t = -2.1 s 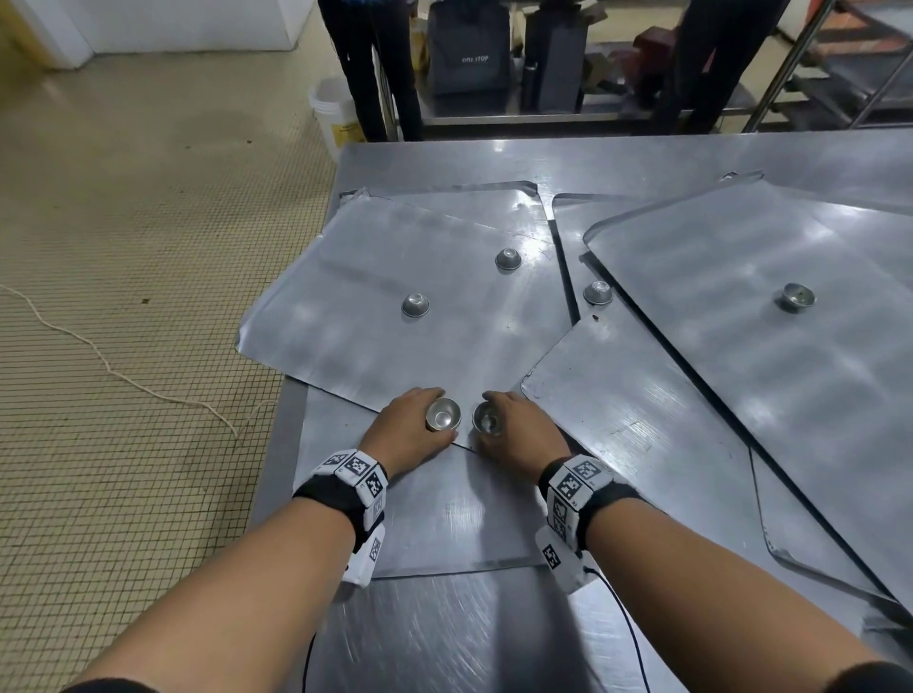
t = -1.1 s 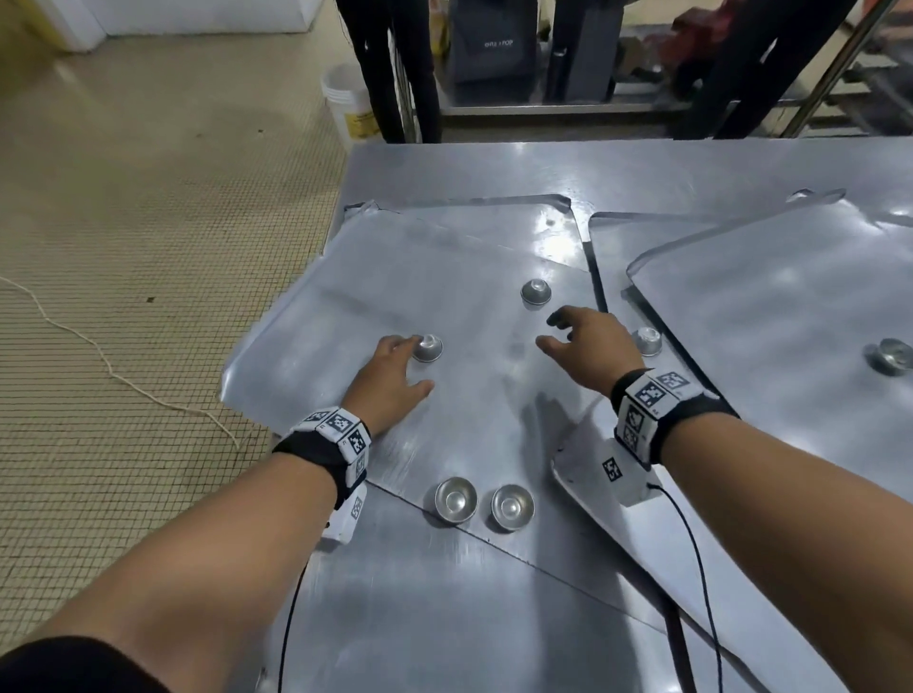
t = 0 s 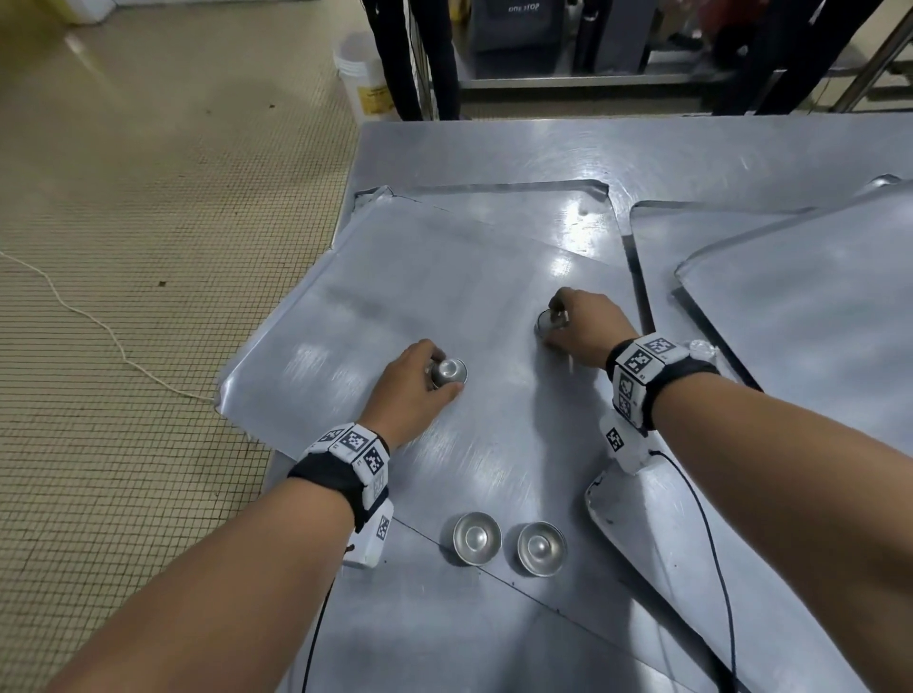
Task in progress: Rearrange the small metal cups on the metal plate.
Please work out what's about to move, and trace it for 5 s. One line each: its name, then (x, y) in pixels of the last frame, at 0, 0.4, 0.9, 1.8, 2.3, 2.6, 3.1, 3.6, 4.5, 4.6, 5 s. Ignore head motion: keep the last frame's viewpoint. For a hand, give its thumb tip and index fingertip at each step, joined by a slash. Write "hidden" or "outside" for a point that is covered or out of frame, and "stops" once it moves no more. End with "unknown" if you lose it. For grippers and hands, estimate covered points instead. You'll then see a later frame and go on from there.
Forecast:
small metal cup: (448, 372) (454, 389) (450, 419) (434, 443) (472, 515) (475, 534) (461, 571) (579, 570) outside outside (876, 609)
small metal cup: (551, 321) (543, 366) (543, 412) (552, 435) (540, 517) (540, 547) (536, 605) (727, 645) outside outside outside
left hand: (459, 384)/(443, 368) (463, 402)/(457, 365) (462, 435)/(453, 404) (460, 474)/(442, 440) (497, 556)/(488, 499) (496, 579)/(489, 512) (482, 615)/(472, 553) (602, 625)/(596, 562) outside outside outside/(892, 589)
right hand: (553, 323)/(556, 310) (543, 366)/(541, 355) (538, 415)/(543, 395) (540, 455)/(547, 433) (531, 543)/(530, 499) (536, 565)/(536, 537) (528, 635)/(536, 609) (701, 674)/(701, 615) outside outside outside

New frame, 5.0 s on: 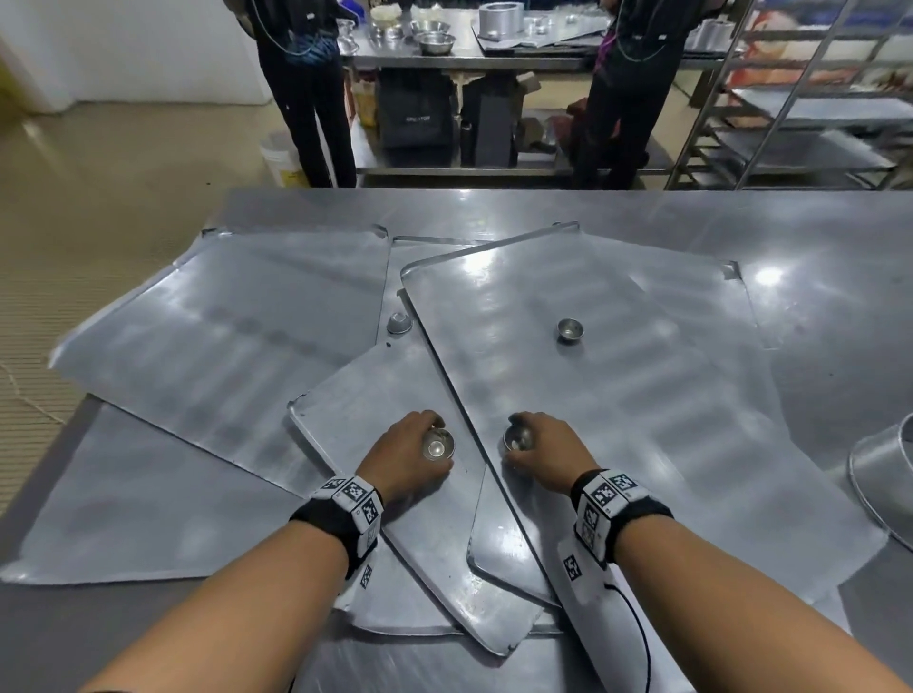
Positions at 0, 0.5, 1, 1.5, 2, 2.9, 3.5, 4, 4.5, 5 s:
small metal cup: (438, 444) (434, 423) (433, 423) (433, 423) (433, 423) (433, 423) (433, 423) hidden hidden hidden
small metal cup: (518, 439) (506, 416) (508, 417) (508, 417) (508, 417) (508, 417) (508, 417) hidden hidden hidden
small metal cup: (399, 323) (399, 323) (399, 323) (402, 322) (405, 325) (389, 356) (412, 364) (432, 410) (437, 417) (517, 441)
small metal cup: (569, 330) (569, 330) (569, 330) (570, 327) (550, 332) (514, 356) (511, 361) (511, 409) (518, 425) (609, 465)
left hand: (453, 462)/(444, 430) (446, 440)/(441, 406) (418, 352)/(411, 334) (412, 330)/(406, 301) (414, 329)/(405, 321) (402, 365)/(389, 346) (429, 373)/(421, 356) (447, 424)/(444, 399) (447, 437)/(447, 403) (525, 466)/(528, 430)
right hand: (509, 450)/(509, 417) (492, 425)/(501, 394) (526, 359)/(542, 345) (558, 335)/(570, 312) (540, 338)/(549, 319) (503, 367)/(514, 341) (495, 369)/(510, 354) (495, 422)/(509, 398) (501, 437)/(515, 408) (587, 478)/(603, 447)

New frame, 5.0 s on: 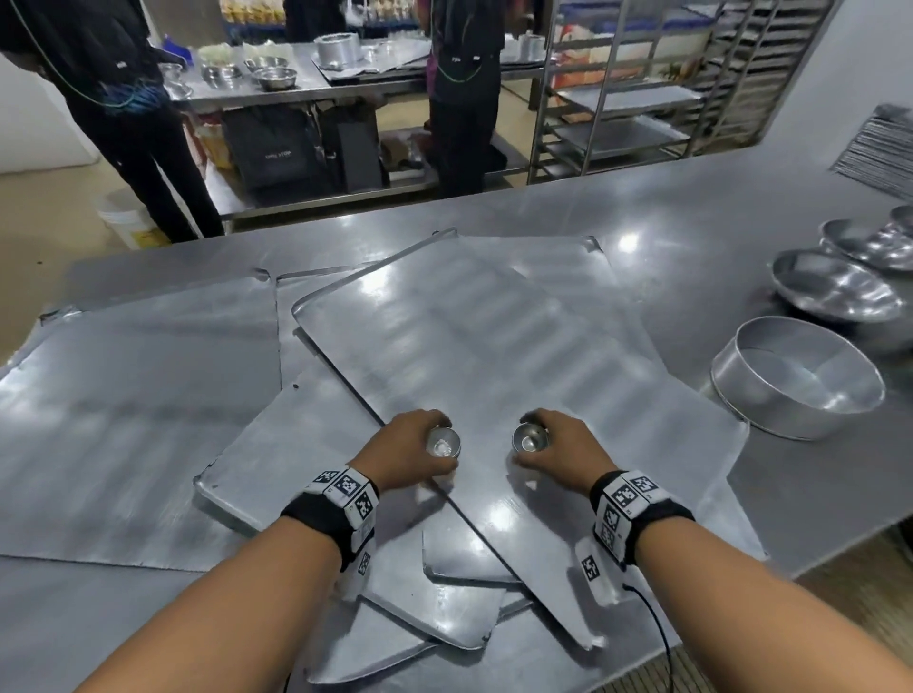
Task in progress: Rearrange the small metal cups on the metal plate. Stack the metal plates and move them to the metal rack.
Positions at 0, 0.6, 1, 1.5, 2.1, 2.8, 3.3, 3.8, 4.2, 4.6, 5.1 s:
small metal cup: (444, 443) (720, 511) (830, 525) (856, 491) (859, 466) (872, 481) stops
small metal cup: (529, 439) (797, 521) (904, 542) (910, 510) (880, 473) (897, 474) stops
round metal cake pan: (797, 376) (797, 376) (797, 376) (797, 376) (797, 376) (797, 376) (797, 376) (796, 394) (817, 394) (831, 397) (831, 397)
left hand: (456, 463)/(452, 429) (736, 537)/(716, 500) (852, 555)/(823, 513) (860, 508)/(852, 497) (884, 488)/(851, 473) (906, 501)/(857, 458) (874, 422)/(835, 400) (870, 437)/(839, 435) (894, 453)/(852, 435) (835, 431)/(792, 412) (566, 472)/(538, 464)
right hand: (514, 457)/(521, 424) (777, 539)/(770, 494) (883, 557)/(873, 511) (895, 524)/(885, 489) (870, 488)/(860, 458) (912, 500)/(873, 450) (906, 404)/(892, 386) (907, 430)/(911, 426) outside (882, 392)/(869, 382) (706, 427)/(700, 422)

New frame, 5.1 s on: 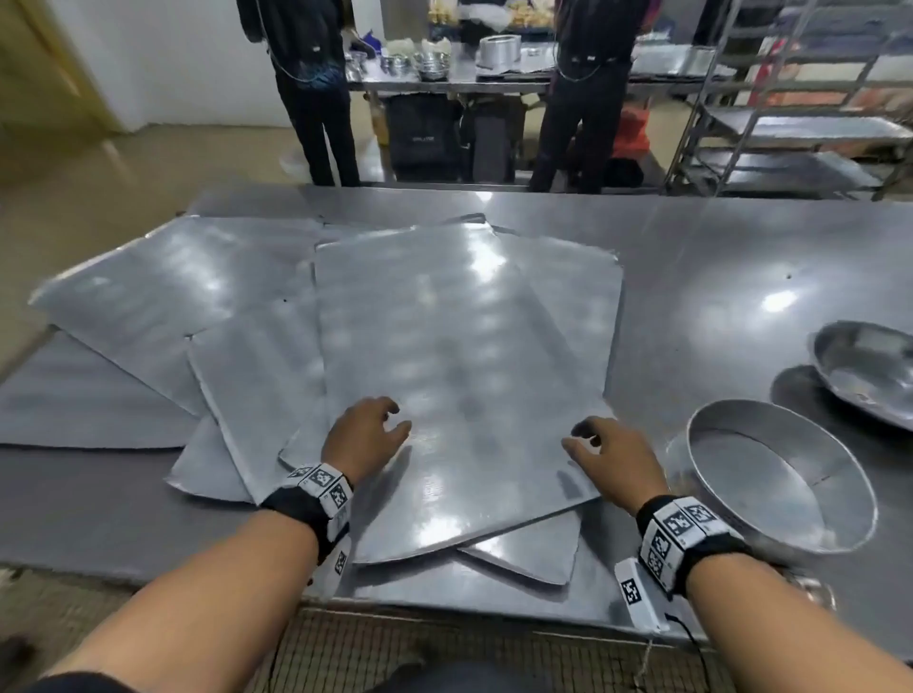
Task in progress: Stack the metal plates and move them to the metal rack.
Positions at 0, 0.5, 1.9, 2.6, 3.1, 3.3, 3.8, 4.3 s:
large rectangular metal plate: (571, 293) (571, 293) (571, 293) (562, 315) (560, 323) (556, 328) (557, 327) (544, 331)
left hand: (408, 421)/(397, 410) (302, 446)/(300, 433) (299, 560)/(274, 529) (298, 546)/(269, 510) (280, 562)/(260, 527) (268, 593)/(243, 557) (285, 566)/(256, 545) (284, 632)/(257, 608)
right hand: (566, 438)/(572, 435) (564, 489)/(582, 468) (566, 630)/(608, 585) (559, 611)/(591, 595) (562, 629)/(599, 613) (551, 653)/(597, 637) (551, 655)/(594, 628) (579, 685)/(615, 650)

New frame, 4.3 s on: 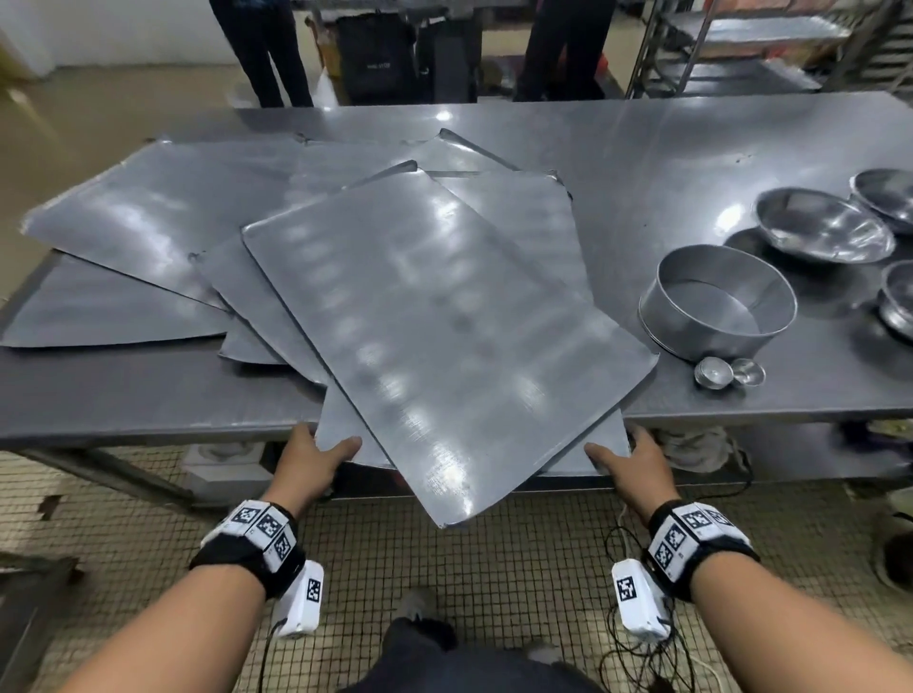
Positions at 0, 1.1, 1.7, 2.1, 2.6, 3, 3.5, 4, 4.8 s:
large rectangular metal plate: (438, 323) (443, 336) (439, 335) (422, 340) (425, 328) (433, 313) (461, 282) (481, 282) (479, 291)
left hand: (357, 441)/(329, 433) (333, 319)/(304, 324) (327, 311)/(296, 324) (325, 314)/(292, 329) (334, 315)/(313, 315) (338, 293)/(305, 291) (368, 247)/(349, 236) (394, 246)/(382, 243) (381, 270)/(370, 272)
right hand: (587, 448)/(611, 428) (538, 318)/(554, 311) (512, 274)/(527, 257) (491, 251)/(502, 235) (493, 250)/(500, 232) (512, 245)/(514, 228) (552, 238)/(565, 223) (572, 252)/(585, 239) (576, 277)/(591, 266)

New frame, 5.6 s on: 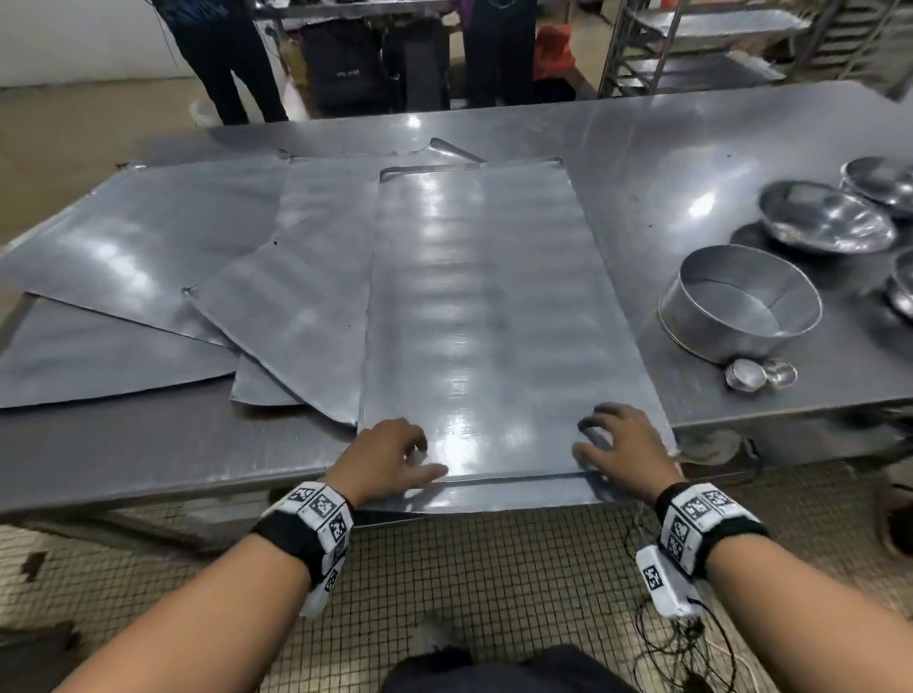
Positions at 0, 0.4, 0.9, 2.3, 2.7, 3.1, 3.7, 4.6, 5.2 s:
large rectangular metal plate: (494, 304) (503, 323) (512, 348) (526, 395) (528, 389) (524, 385) (547, 403) (301, 267) outside
large rectangular metal plate: (506, 494) (511, 502) (521, 523) (551, 614) (557, 615) (551, 618) (574, 626) (404, 523) (41, 602)
left hand: (449, 471)/(425, 457) (444, 522)/(410, 500) (444, 540)/(410, 530) (418, 541)/(373, 524) (418, 539)/(373, 524) (406, 476)/(370, 482) (415, 476)/(387, 482) (107, 435)/(67, 439) outside
right hand: (574, 446)/(580, 426) (561, 508)/(564, 480) (571, 517)/(576, 512) (678, 506)/(682, 505) (665, 456)/(670, 458) (663, 455)/(666, 455) (700, 450)/(700, 452) (510, 300)/(525, 280) (63, 247)/(78, 239)

